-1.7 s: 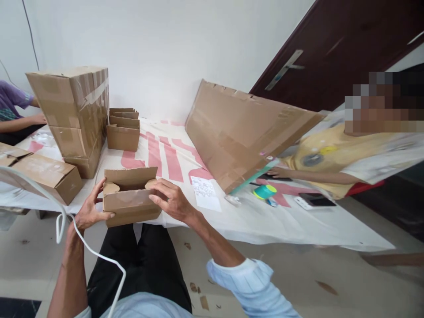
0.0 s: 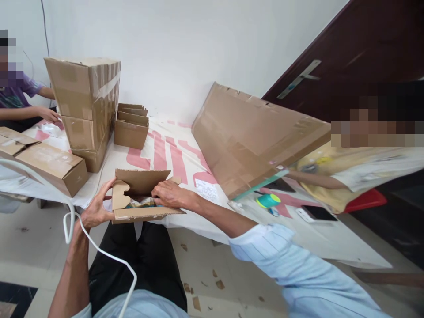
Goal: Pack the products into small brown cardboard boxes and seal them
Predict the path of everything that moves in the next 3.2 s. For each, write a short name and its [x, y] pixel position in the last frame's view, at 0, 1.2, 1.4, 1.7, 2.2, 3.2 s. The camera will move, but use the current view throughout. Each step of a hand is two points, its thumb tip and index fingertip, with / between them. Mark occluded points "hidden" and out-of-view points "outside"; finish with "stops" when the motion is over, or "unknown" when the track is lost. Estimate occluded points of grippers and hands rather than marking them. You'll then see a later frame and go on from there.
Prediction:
small brown cardboard box: [142, 197] [152, 203] stops
light blue product packet: [142, 202] [157, 163] [152, 159] [146, 137] [140, 153] [154, 121]
left hand: [124, 215]/[117, 177] [120, 178]/[115, 149] [133, 169]/[130, 147] [132, 142]/[122, 139] [131, 154]/[122, 155] [136, 130]/[121, 126]
right hand: [156, 198]/[158, 202] [176, 154]/[179, 160] [174, 146]/[176, 156] [169, 139]/[160, 140] [149, 150]/[151, 152] [176, 133]/[167, 133]

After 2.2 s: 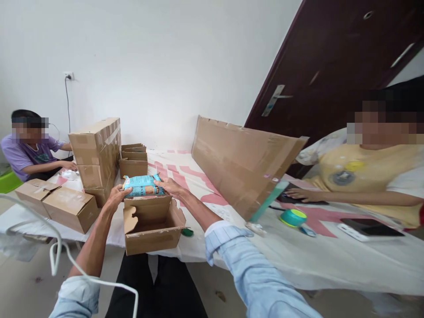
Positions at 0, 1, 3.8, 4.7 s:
small brown cardboard box: [153, 227] [153, 227] [153, 227] [149, 166]
green utility knife: [187, 232] [187, 232] [187, 232] [177, 223]
light blue product packet: [144, 185] [146, 162] hidden hidden
left hand: [135, 187]/[129, 189] [132, 170]/[123, 168] [127, 189]/[119, 183] [142, 180]/[141, 182]
right hand: [150, 182]/[153, 183] [163, 169]/[159, 168] [170, 192]/[169, 190] [181, 222]/[177, 217]

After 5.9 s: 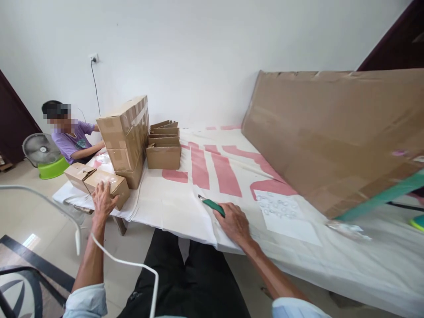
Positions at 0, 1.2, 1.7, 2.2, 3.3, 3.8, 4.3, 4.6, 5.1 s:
small brown cardboard box: [108, 188] [182, 205] [190, 204] [190, 204] [175, 209] [176, 209] stops
green utility knife: [213, 206] [224, 212] hidden hidden hidden hidden hidden hidden hidden
left hand: [117, 195]/[110, 182] [161, 223]/[151, 190] [171, 224]/[159, 194] [175, 225]/[164, 197] [181, 226]/[168, 194] [186, 227]/[170, 193] [187, 227]/[171, 192] [187, 226]/[171, 193] [183, 226]/[170, 194]
right hand: [216, 210]/[215, 206] [220, 212]/[219, 209] [222, 215]/[222, 214] [229, 204]/[225, 202] [170, 199]/[168, 201] [174, 203]/[172, 205] [173, 202]/[171, 203] [174, 202]/[171, 203] [169, 199]/[169, 205]

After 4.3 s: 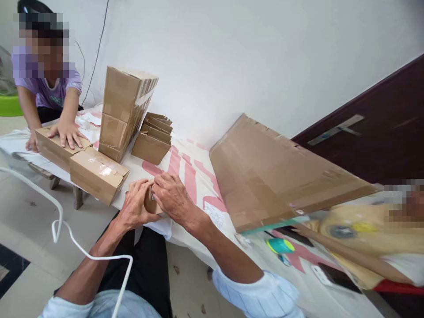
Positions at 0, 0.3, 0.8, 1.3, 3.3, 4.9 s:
small brown cardboard box: [152, 199] [152, 200] [153, 200] [155, 193] [149, 190] hidden
small white sticker: hidden hidden [153, 194] [208, 180] [257, 218] [237, 214]
left hand: [159, 217]/[157, 182] [160, 217]/[156, 183] [156, 215]/[155, 184] [138, 205]/[132, 175] [144, 192]/[137, 174] unknown
right hand: [154, 192]/[151, 192] [155, 192]/[151, 192] [155, 189]/[153, 194] [201, 179]/[200, 182] [244, 222]/[241, 223] [229, 224]/[227, 224]

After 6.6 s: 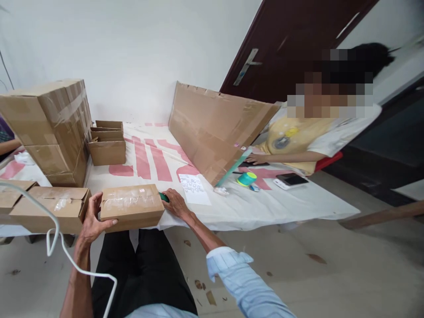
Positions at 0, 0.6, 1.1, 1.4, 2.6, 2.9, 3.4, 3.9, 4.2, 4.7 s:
small brown cardboard box: [132, 206] [133, 206] [134, 207] [134, 208] [136, 213] stops
green utility knife: [164, 197] [165, 197] [168, 199] [158, 196] [137, 190] [131, 192] [129, 192] [127, 191] [126, 193] [136, 191]
right hand: [162, 200]/[161, 197] [160, 210]/[144, 203] [178, 257]/[166, 242] [163, 192]/[164, 190] [142, 190]/[144, 192] [135, 192]/[137, 194] [132, 192]/[135, 194] [130, 191]/[133, 193] [128, 191]/[133, 194] [139, 191]/[143, 193]

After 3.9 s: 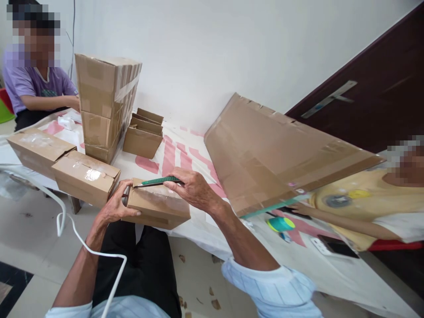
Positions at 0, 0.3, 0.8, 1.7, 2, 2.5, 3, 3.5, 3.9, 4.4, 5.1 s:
small brown cardboard box: [156, 205] [156, 205] [156, 205] [159, 200] [155, 196] [155, 195] [154, 195] [160, 201] [162, 204] [160, 205] [157, 202]
green utility knife: [159, 181] [157, 182] [168, 185] [220, 198] [220, 200] [192, 202] [214, 206] [213, 209] [213, 212] [212, 215] [212, 215]
left hand: [140, 213]/[137, 184] [140, 212]/[137, 183] [140, 213]/[136, 184] [140, 211]/[135, 175] [138, 207]/[133, 172] [137, 204]/[130, 170] [138, 206]/[131, 171] [140, 213]/[135, 176] [140, 210]/[135, 208] [139, 210]/[136, 207] [141, 210]/[135, 169]
right hand: [164, 182]/[165, 185] [162, 181]/[164, 186] [173, 186]/[174, 189] [223, 199]/[218, 199] [223, 203]/[219, 203] [189, 205]/[186, 200] [190, 199]/[185, 187] [194, 214]/[191, 203] [199, 209]/[192, 200] [188, 208]/[187, 197] [188, 211]/[183, 193]

